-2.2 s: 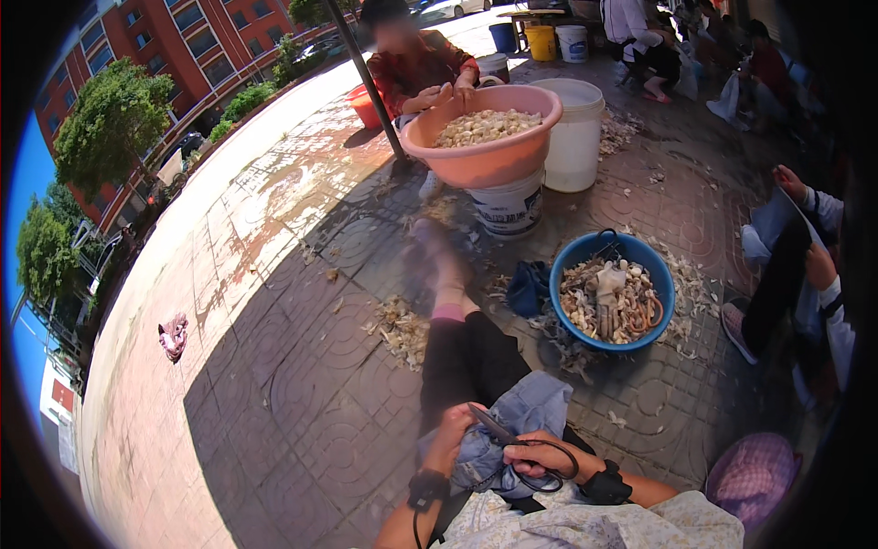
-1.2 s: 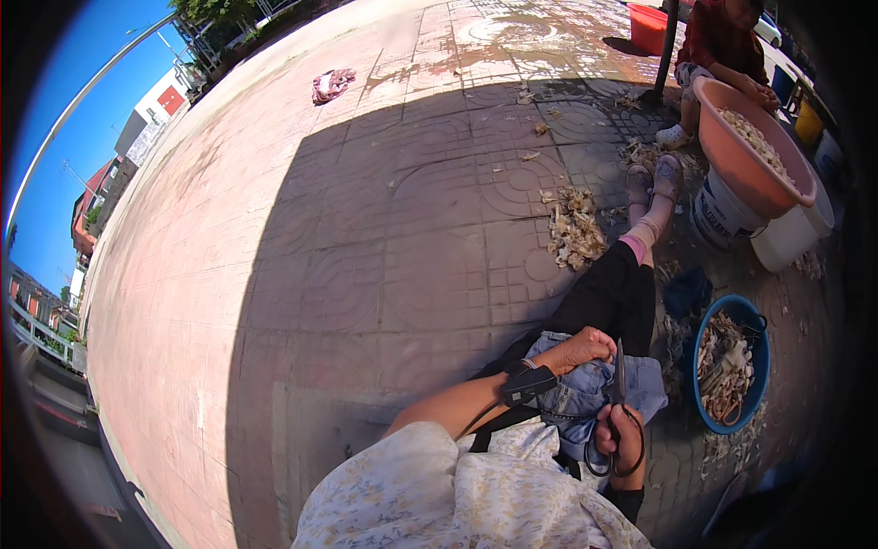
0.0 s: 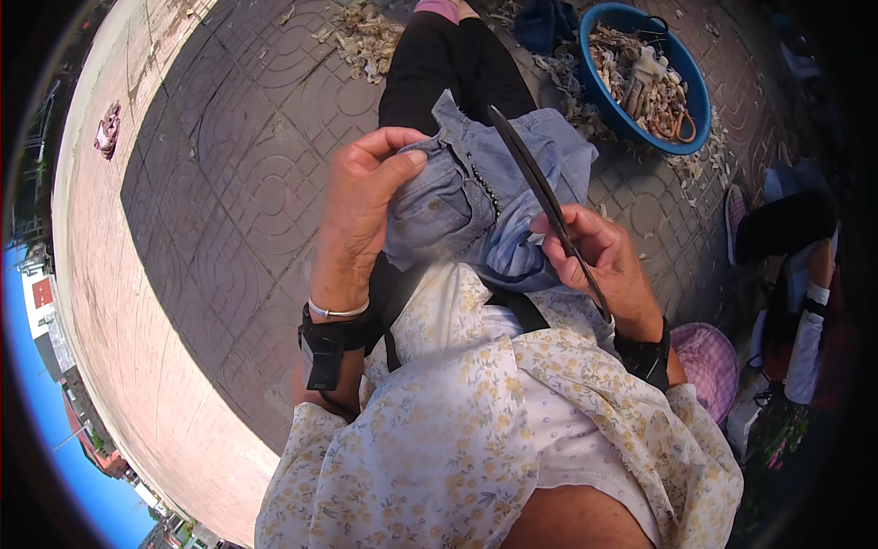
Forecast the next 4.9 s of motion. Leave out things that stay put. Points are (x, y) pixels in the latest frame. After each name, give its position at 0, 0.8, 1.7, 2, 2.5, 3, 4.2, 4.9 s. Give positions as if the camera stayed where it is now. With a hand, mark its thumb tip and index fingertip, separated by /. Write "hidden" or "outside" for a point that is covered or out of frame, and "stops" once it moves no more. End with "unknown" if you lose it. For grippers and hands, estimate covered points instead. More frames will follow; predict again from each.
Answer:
large dark metal scissors: (560, 228) (547, 245) (528, 254) (527, 254) (524, 256) (524, 254) (590, 201) (528, 270)
left hand: (423, 156)/(428, 141) (441, 168)/(440, 153) (434, 173)/(434, 152) (432, 175)/(432, 155) (431, 176)/(431, 155) (431, 173)/(430, 155) (465, 204)/(467, 191) (428, 188)/(430, 169)
right hand: (552, 267)/(538, 227) (560, 280)/(527, 259) (564, 266)/(514, 285) (565, 262)/(514, 286) (564, 264)/(511, 288) (574, 256)/(511, 289) (620, 241)/(555, 234) (566, 291)/(516, 299)

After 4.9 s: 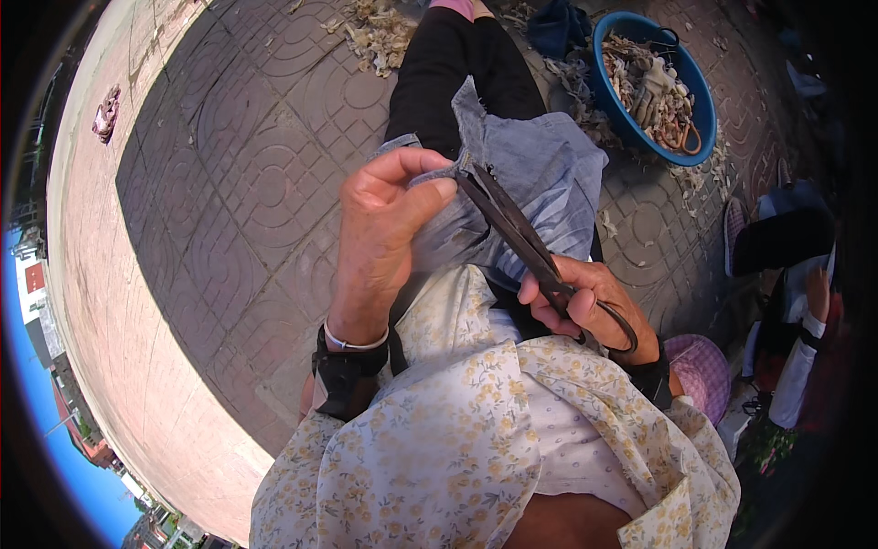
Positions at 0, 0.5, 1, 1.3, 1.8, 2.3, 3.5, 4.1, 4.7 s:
large dark metal scissors: (546, 276) (543, 275) (542, 272) (535, 268) (539, 271) (534, 268) (581, 265) (565, 279) (552, 285)
left hand: (448, 187)/(450, 167) (444, 189)/(443, 170) (449, 193)/(451, 172) (458, 188)/(459, 172) (469, 186)/(468, 160) (456, 181)/(459, 164) (470, 207)/(474, 182) (467, 193)/(465, 178) (461, 200)/(458, 181)
right hand: (587, 299)/(530, 304) (580, 293)/(529, 305) (562, 300)/(529, 307) (540, 305)/(523, 294) (556, 311)/(526, 302) (535, 313)/(524, 295) (646, 303)/(548, 296) (610, 327)/(549, 309) (583, 336)/(544, 313)

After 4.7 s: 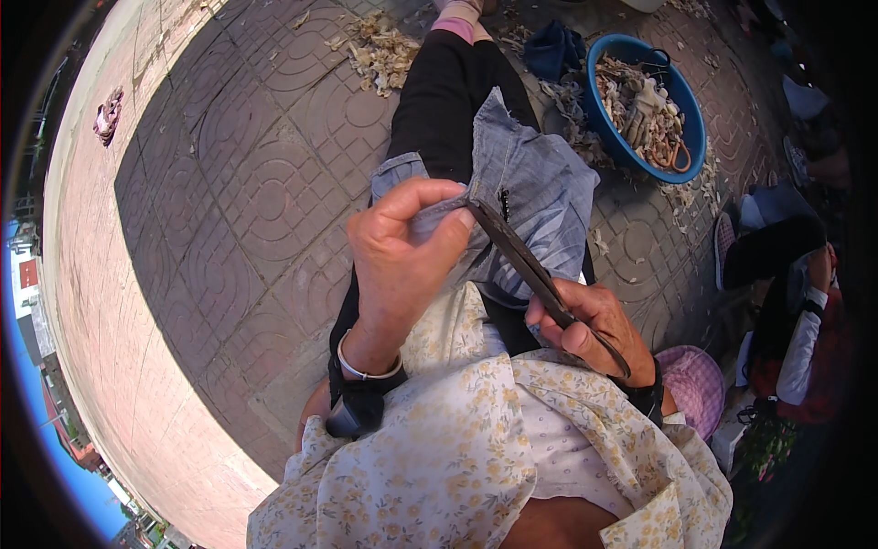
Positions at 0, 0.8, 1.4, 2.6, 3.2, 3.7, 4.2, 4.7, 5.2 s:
large dark metal scissors: (547, 295) (537, 296) (554, 288) (542, 291) (533, 279) (537, 290) (511, 280) (527, 292) (516, 282)
light blue denim garment: (510, 206) (517, 216) (499, 213) (506, 209) (512, 200) (533, 201) (529, 208) stops
left hand: (463, 215)/(460, 198) (469, 221)/(469, 214) (453, 224)/(458, 198) (447, 214)/(447, 190) (439, 213)/(439, 198) (440, 232)/(451, 209) (428, 251)/(439, 233) (440, 252)/(446, 247) (435, 243)/(434, 232)
right hand: (577, 340)/(539, 323) (541, 334)/(534, 327) (595, 326)/(538, 317) (569, 315)/(531, 321) (551, 300)/(513, 305) (545, 314)/(514, 316) (516, 312)/(496, 309) (524, 341)/(506, 333) (502, 336)/(499, 303)

